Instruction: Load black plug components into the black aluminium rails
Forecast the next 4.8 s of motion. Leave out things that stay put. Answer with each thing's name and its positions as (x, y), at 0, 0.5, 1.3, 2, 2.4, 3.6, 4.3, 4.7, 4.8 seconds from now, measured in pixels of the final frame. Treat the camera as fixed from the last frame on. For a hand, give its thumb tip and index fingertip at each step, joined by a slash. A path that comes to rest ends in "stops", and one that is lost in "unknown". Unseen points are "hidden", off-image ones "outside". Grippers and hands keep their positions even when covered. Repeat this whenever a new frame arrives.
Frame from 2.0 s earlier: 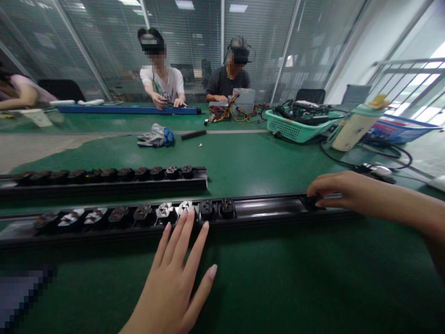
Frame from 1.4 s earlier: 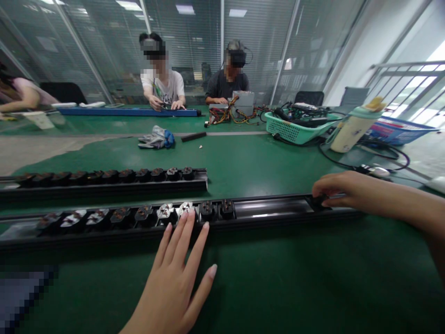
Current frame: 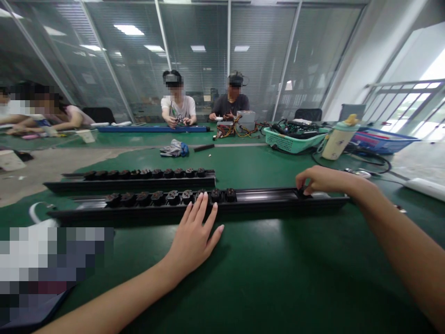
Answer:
black plug socket module: (304, 191) (307, 194) (309, 195) (318, 192) (326, 191) (347, 186) hidden hidden hidden
left hand: (220, 227)/(218, 204) (223, 233)/(219, 209) (224, 238)/(220, 213) (225, 239)/(218, 213) (224, 239)/(218, 212) (220, 240)/(214, 214) (221, 241)/(215, 214) (227, 249)/(216, 214) (227, 250)/(216, 214)
right hand: (307, 192)/(300, 192) (310, 195)/(300, 195) (305, 195)/(300, 196) (311, 194)/(312, 191) (320, 192)/(317, 186) (351, 185)/(344, 177) (223, 205)/(217, 203) stops

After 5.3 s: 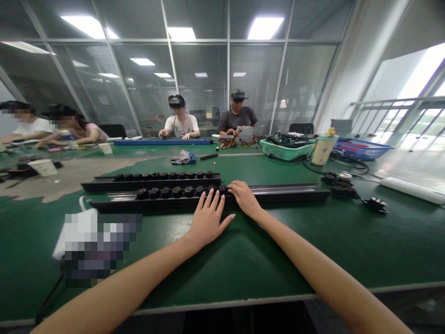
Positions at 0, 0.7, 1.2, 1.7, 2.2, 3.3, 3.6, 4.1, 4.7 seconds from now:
black plug socket module: (231, 190) (232, 190) (233, 191) (234, 190) (236, 191) (238, 190) (240, 190) stops
right hand: (230, 189)/(224, 189) (231, 191)/(226, 190) (232, 191)/(227, 190) (234, 190)/(230, 189) (235, 190)/(231, 188) (240, 190)/(234, 190) (241, 190)/(235, 190) stops

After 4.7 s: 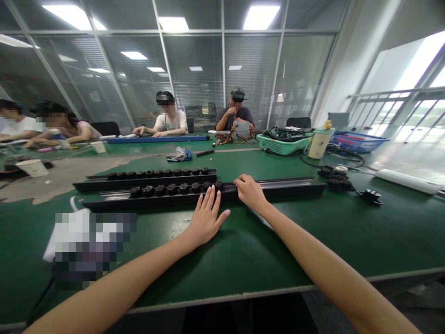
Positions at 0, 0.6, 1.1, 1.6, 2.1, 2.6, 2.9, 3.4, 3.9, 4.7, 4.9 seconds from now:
black plug socket module: (238, 185) (240, 185) (241, 185) (240, 184) (241, 185) (244, 185) (245, 186) (246, 185) stops
right hand: (238, 185)/(233, 186) (240, 184)/(236, 186) (242, 185)/(237, 185) (242, 183)/(238, 186) (242, 186)/(235, 183) (242, 184)/(236, 181) (244, 183)/(237, 182) (246, 183)/(239, 182) (248, 183)/(241, 183) stops

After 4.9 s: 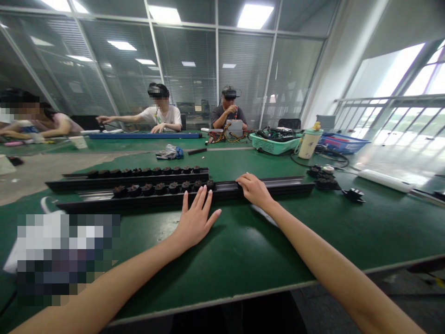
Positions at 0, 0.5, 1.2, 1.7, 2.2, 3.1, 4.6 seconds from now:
black plug socket module: (241, 185) (243, 185) (246, 184) (249, 183) (250, 183) (251, 183) (253, 181)
right hand: (242, 184)/(234, 183) (244, 184)/(236, 184) (243, 182)/(238, 182) (246, 182)/(241, 183) (249, 181)/(245, 183) (249, 181)/(245, 183) (248, 181)/(254, 182)

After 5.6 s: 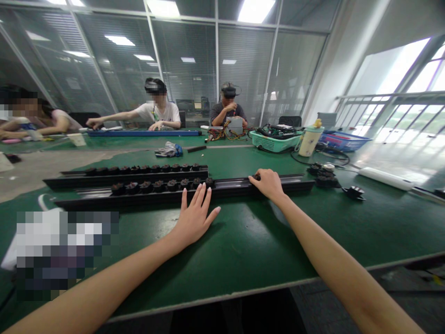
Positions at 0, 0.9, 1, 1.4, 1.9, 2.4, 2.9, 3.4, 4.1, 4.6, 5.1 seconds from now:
black plug socket module: (257, 178) (259, 177) (259, 177) (259, 178) (260, 178) (261, 178) (264, 177) (266, 176) stops
right hand: (251, 176)/(256, 179) (253, 177)/(258, 178) (253, 177)/(258, 178) (254, 177)/(259, 179) (255, 177)/(260, 179) (257, 177)/(262, 177) (259, 177)/(264, 176) (260, 177)/(265, 176) (261, 176)/(266, 176) stops

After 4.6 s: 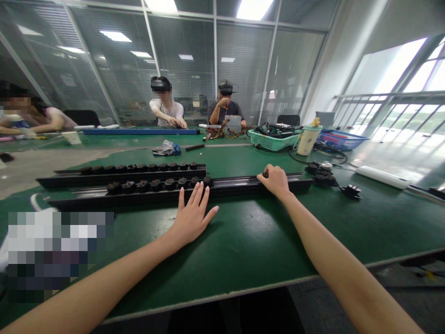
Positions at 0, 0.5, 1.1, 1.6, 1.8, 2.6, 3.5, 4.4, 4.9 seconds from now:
black plug socket module: (266, 174) (267, 174) (270, 174) (274, 174) (275, 174) (285, 175) (290, 174) stops
right hand: (261, 174)/(264, 175) (262, 174)/(266, 175) (265, 173)/(269, 174) (270, 172)/(275, 172) (271, 172)/(276, 172) (281, 171)/(290, 170) (282, 174)/(287, 174) stops

